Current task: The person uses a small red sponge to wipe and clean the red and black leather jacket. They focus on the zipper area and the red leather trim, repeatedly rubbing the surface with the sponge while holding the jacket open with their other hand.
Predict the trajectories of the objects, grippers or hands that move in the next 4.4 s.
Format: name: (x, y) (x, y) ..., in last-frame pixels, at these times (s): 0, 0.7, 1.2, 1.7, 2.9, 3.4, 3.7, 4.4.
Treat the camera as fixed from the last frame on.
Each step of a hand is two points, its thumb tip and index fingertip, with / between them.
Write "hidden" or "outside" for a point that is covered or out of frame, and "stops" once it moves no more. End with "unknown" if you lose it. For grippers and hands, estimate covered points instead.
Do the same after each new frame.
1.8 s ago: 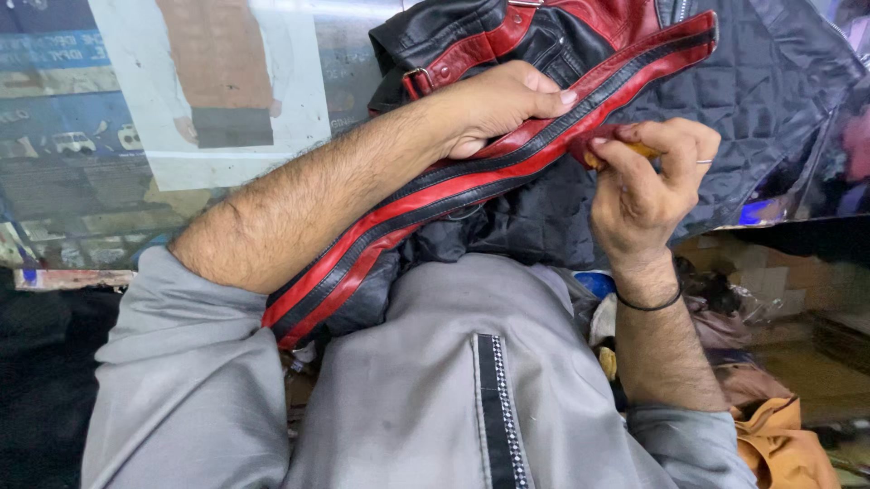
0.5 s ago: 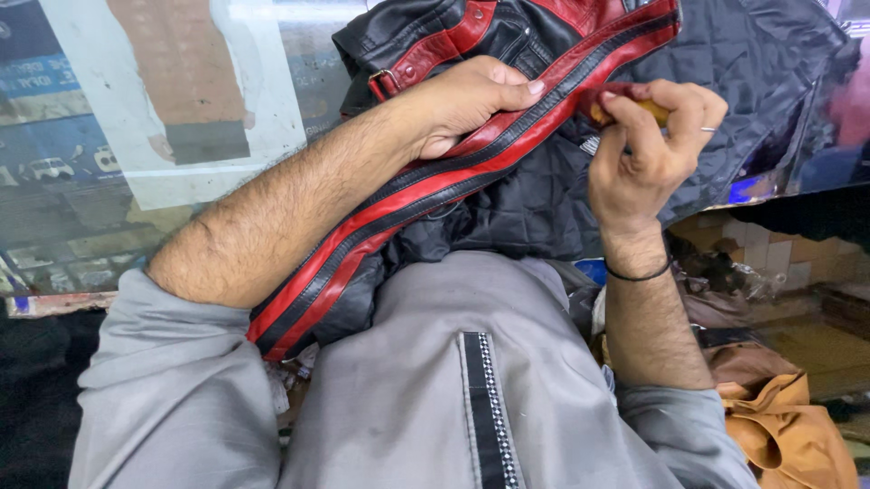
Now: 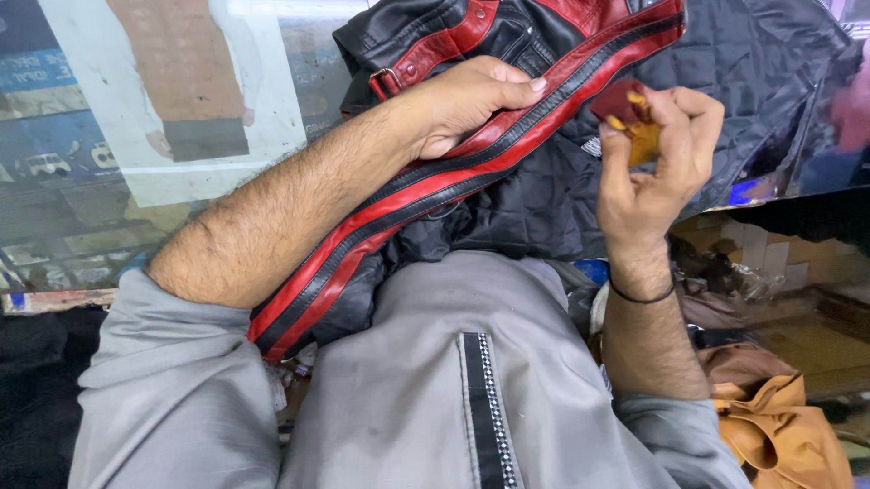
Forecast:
red and black leather jacket: (533, 125) (544, 125) (554, 109) (553, 113) (551, 108) (550, 105) (552, 109) (544, 110)
small red and yellow sponge: (628, 120) (645, 121) (637, 120) (626, 111) (561, 160) (580, 143) (627, 115) (629, 128)
left hand: (543, 87)/(553, 107) (568, 84)/(559, 85) (588, 57)/(561, 86) (575, 60)/(579, 79) (570, 62)/(575, 79) (574, 61)/(579, 80) (571, 64)/(579, 78) (559, 62)/(564, 73)
right hand: (610, 126)/(642, 96) (631, 127)/(658, 110) (618, 122)/(654, 98) (617, 110)/(641, 88) (551, 157)/(571, 137) (564, 136)/(589, 118) (609, 107)/(632, 95) (617, 141)/(659, 133)

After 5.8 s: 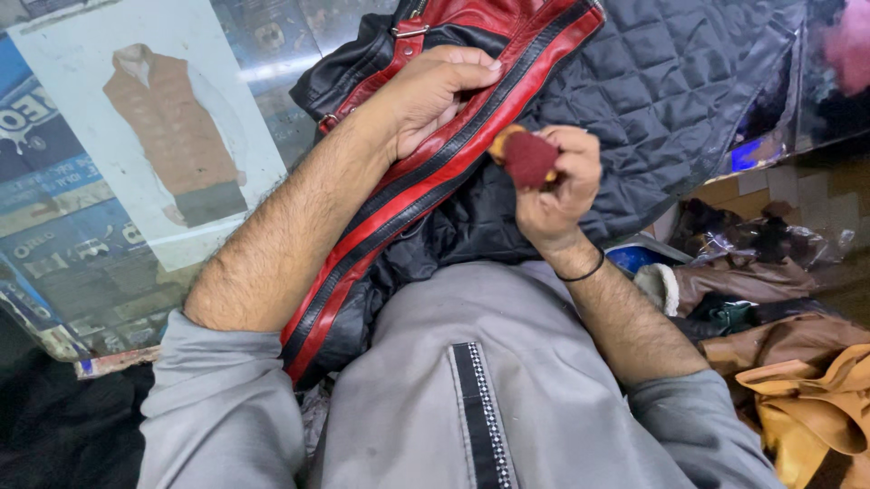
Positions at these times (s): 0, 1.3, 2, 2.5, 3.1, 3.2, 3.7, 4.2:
red and black leather jacket: (496, 120) (474, 111) (479, 109) (471, 113) (495, 87) (500, 94) (487, 95) (474, 97)
small red and yellow sponge: (525, 155) (768, 104) outside (864, 1) (839, 34) (751, 91) (523, 149) (527, 170)
left hand: (494, 72)/(501, 75) (394, 129)/(398, 106) (399, 119)/(411, 119) (391, 116)/(403, 120) (415, 93)/(424, 95) (427, 98)/(432, 99) (428, 124)/(417, 121) (415, 116)/(413, 141)
right hand: (513, 165)/(555, 159) (771, 109)/(793, 81) outside outside (832, 30)/(846, 20) (774, 95)/(777, 79) (550, 159)/(514, 127) (544, 185)/(522, 152)

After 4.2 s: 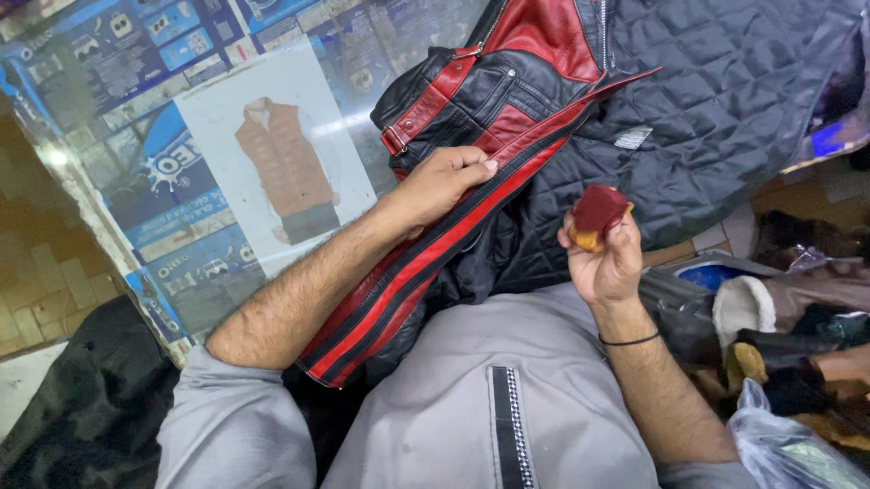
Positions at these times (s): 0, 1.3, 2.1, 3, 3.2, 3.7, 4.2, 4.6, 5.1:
red and black leather jacket: (546, 152) (544, 180) (530, 191) (533, 189) (532, 185) stops
small red and yellow sponge: (597, 216) (550, 227) (513, 242) (516, 240) (555, 210) (515, 242) (497, 258) (550, 210) (540, 249)
left hand: (491, 169)/(488, 191) (496, 191)/(512, 200) (499, 192)/(513, 204) (498, 193)/(514, 203) (498, 193)/(512, 203) (497, 190)/(513, 201) (498, 190)/(514, 200) (500, 190)/(513, 202) (490, 198)/(501, 213)
right hand: (615, 231)/(592, 199) (542, 229)/(558, 213) (510, 236)/(514, 227) (507, 231)/(513, 220) (539, 196)/(549, 192) (506, 239)/(514, 229) (493, 248)/(499, 235) (535, 202)/(546, 194) (530, 250)/(541, 234)

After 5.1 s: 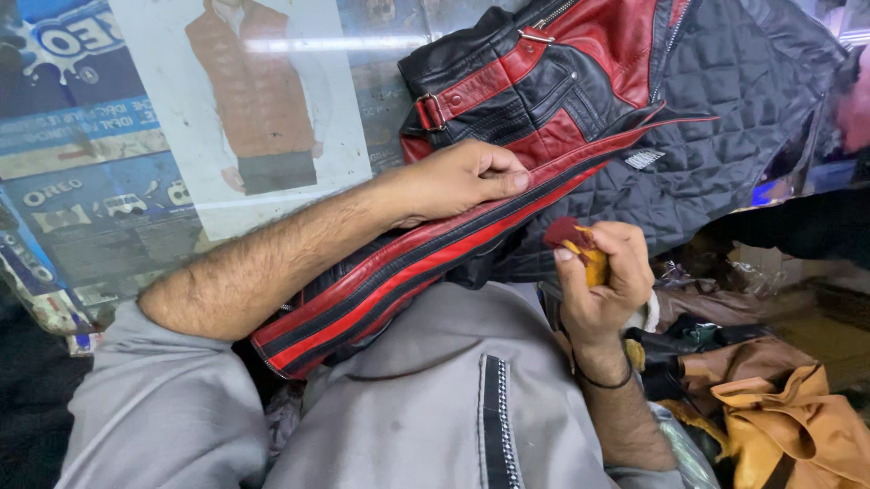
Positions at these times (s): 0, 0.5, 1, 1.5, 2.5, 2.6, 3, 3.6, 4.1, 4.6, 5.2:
red and black leather jacket: (571, 174) (570, 169) (564, 168) (565, 167) (555, 170) (558, 171) (560, 172) (566, 171) (569, 174) (598, 159) (599, 151)
small red and yellow sponge: (576, 246) (557, 232) (548, 231) (542, 231) (457, 291) (486, 281) (462, 286) (509, 263) (553, 233) (638, 225) (619, 210)
left hand: (530, 180)/(528, 197) (509, 178)/(525, 204) (509, 175)/(528, 193) (507, 178)/(524, 195) (507, 180)/(519, 200) (507, 179)/(520, 200) (512, 179)/(521, 202) (510, 182)/(525, 204) (510, 184)/(523, 203) (540, 180)/(532, 174) (544, 158)/(554, 166)
right hand: (561, 244)/(586, 232) (540, 223)/(563, 220) (533, 220)/(557, 217) (528, 218)/(547, 218) (458, 290)/(463, 279) (477, 275)/(491, 267) (459, 282)/(466, 267) (496, 252)/(517, 246) (541, 218)/(564, 217) (627, 225)/(647, 223) (601, 214)/(636, 197)

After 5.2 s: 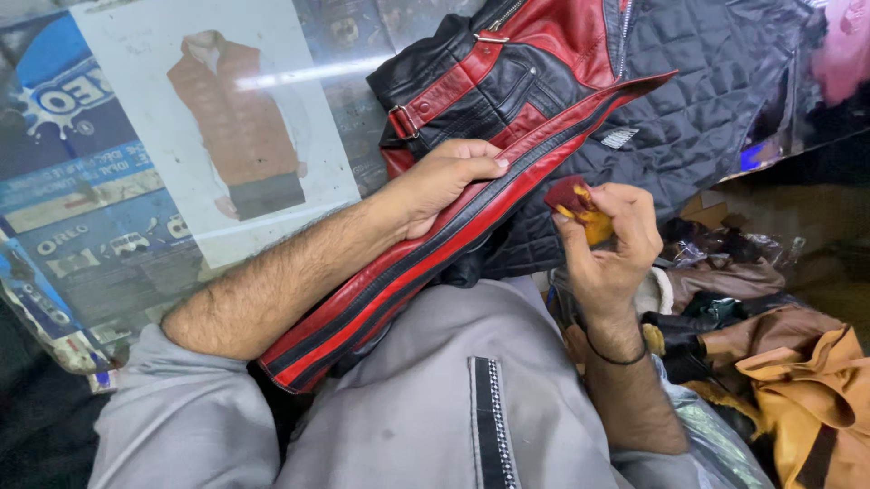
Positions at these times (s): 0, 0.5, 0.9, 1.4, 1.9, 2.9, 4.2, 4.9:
red and black leather jacket: (555, 152) (534, 159) (531, 160) (527, 159) (535, 160) (510, 134) (523, 131) (527, 136)
small red and yellow sponge: (578, 206) (549, 195) (529, 191) (541, 184) (548, 197) (459, 196) (510, 171) (545, 144)
left hand: (503, 165)/(515, 170) (499, 174)/(516, 170) (499, 173)/(513, 168) (497, 172)/(510, 167) (482, 182)/(486, 200) (492, 170)/(498, 177) (486, 166)/(501, 179) (482, 167)/(495, 183)
right hand: (563, 212)/(590, 192) (558, 198)/(557, 172) (539, 191)/(525, 190) (544, 180)/(532, 182) (556, 193)/(540, 194) (486, 242)/(447, 235) (527, 216)/(492, 210) (559, 186)/(527, 184)

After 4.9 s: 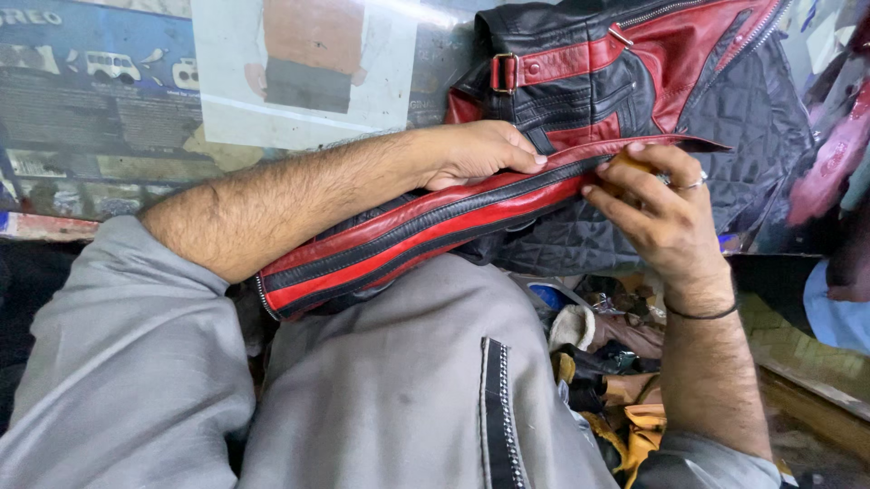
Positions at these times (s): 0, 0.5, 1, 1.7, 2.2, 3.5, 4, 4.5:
red and black leather jacket: (598, 152) (597, 170) (575, 154) (569, 155) (576, 158) stops
small red and yellow sponge: (621, 166) (626, 192) (540, 190) (527, 194) (528, 197) (514, 236) (476, 254) (467, 258)
left hand: (543, 162)/(543, 183) (512, 179)/(504, 191) (494, 179)/(496, 193) (503, 180)/(501, 193) (500, 181)/(504, 192) (504, 186)/(502, 201) stops
right hand: (611, 208)/(590, 195) (611, 202)/(593, 211) (532, 238)/(501, 215) (524, 231)/(492, 215) (530, 237)/(496, 215) (499, 221)/(519, 224) (469, 243)/(481, 234) (465, 253)/(472, 238)

